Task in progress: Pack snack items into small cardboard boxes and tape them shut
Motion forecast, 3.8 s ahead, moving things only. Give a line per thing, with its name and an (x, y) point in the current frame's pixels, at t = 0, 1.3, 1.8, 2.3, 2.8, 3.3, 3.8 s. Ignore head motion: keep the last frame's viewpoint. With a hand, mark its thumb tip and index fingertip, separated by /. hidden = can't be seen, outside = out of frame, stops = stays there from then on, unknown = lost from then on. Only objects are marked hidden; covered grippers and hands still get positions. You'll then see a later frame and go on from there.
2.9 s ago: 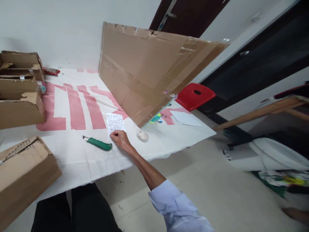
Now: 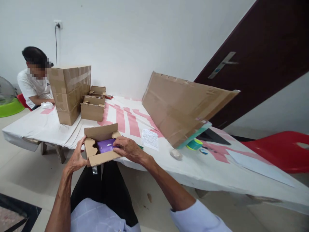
small cardboard box: (103, 146) (106, 148) (107, 149) (108, 149) (107, 146) (110, 140) (110, 140)
purple soft packet: (106, 146) (106, 148) (106, 149) (107, 150) (110, 144) (119, 124) (106, 150)
left hand: (94, 161)/(86, 135) (95, 162)/(89, 135) (96, 162)/(91, 136) (96, 163)/(91, 136) (96, 160)/(90, 134) (93, 137)/(91, 121) (97, 166)/(89, 128)
right hand: (114, 148)/(114, 149) (110, 151)/(106, 145) (110, 147)/(109, 147) (111, 149)/(110, 147) (112, 136)/(113, 140) (126, 112)/(123, 117) (106, 137)/(106, 138)

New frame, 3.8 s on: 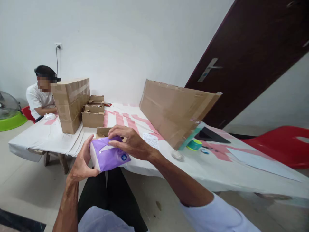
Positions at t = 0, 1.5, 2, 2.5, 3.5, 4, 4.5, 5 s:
small cardboard box: (104, 133) (104, 133) (104, 133) (104, 133) (104, 133) (104, 133) (116, 139) (119, 138)
purple soft packet: (110, 153) (106, 151) (102, 120) (100, 123) (110, 104) (104, 119) (85, 121) (96, 124)
left hand: (102, 170)/(93, 135) (99, 153)/(87, 134) (98, 119)/(93, 109) unknown
right hand: (109, 142)/(109, 143) (115, 157)/(119, 138) (109, 119)/(109, 110) (105, 121)/(104, 117) (119, 114)/(127, 91) (115, 127)/(117, 112) (126, 135)/(122, 130) (128, 133)/(129, 137)

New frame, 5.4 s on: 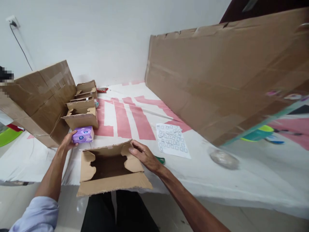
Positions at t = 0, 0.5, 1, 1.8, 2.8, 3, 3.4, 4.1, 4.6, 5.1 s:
small cardboard box: (112, 168) (112, 168) (113, 171) (114, 171) (116, 175) (117, 178) (113, 197) (113, 181) (106, 177) (106, 173)
purple soft packet: (83, 135) (88, 133) (88, 132) (89, 132) (90, 119) stops
left hand: (78, 130)/(78, 132) (84, 137)/(79, 128) unknown
right hand: (127, 148)/(132, 152) (128, 148)/(128, 152) (128, 149)/(128, 152) (130, 149)/(130, 153) (137, 153)/(134, 150) (138, 157)/(135, 153) (137, 176)/(133, 166) (130, 156)/(127, 150) (130, 156)/(127, 145) (91, 206)/(87, 217)

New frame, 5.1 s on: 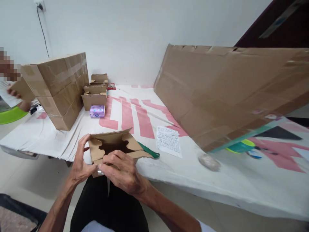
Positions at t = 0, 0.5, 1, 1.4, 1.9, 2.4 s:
left hand: (101, 160)/(91, 136) (99, 169)/(104, 168) (97, 171)/(107, 166) (98, 171)/(105, 165) (101, 166)/(106, 164) (101, 164)/(105, 168)
right hand: (104, 165)/(100, 171) (101, 176)/(97, 179) (100, 175)/(98, 180) (102, 174)/(102, 181) (106, 174)/(101, 180) (108, 175)/(103, 178)

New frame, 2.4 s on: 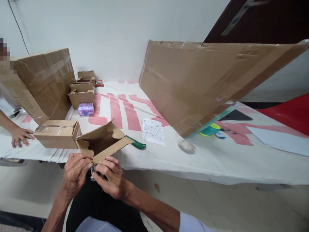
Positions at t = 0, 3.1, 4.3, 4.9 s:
small cardboard box: (103, 145) hidden (84, 113) (83, 112)
right hand: (97, 173)/(92, 177) (190, 140)/(184, 141) (180, 140)/(183, 138) (180, 140)/(185, 138)

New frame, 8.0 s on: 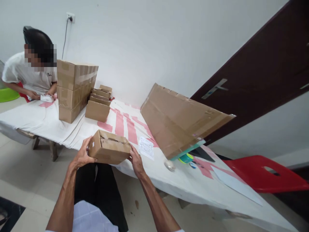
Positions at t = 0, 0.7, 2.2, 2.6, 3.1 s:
left hand: (96, 160)/(92, 136) (104, 163)/(102, 139) (113, 165)/(111, 140) stops
right hand: (130, 149)/(128, 143) (137, 144)/(133, 140) (116, 146)/(115, 149) (116, 145)/(116, 149) (117, 143)/(117, 147)

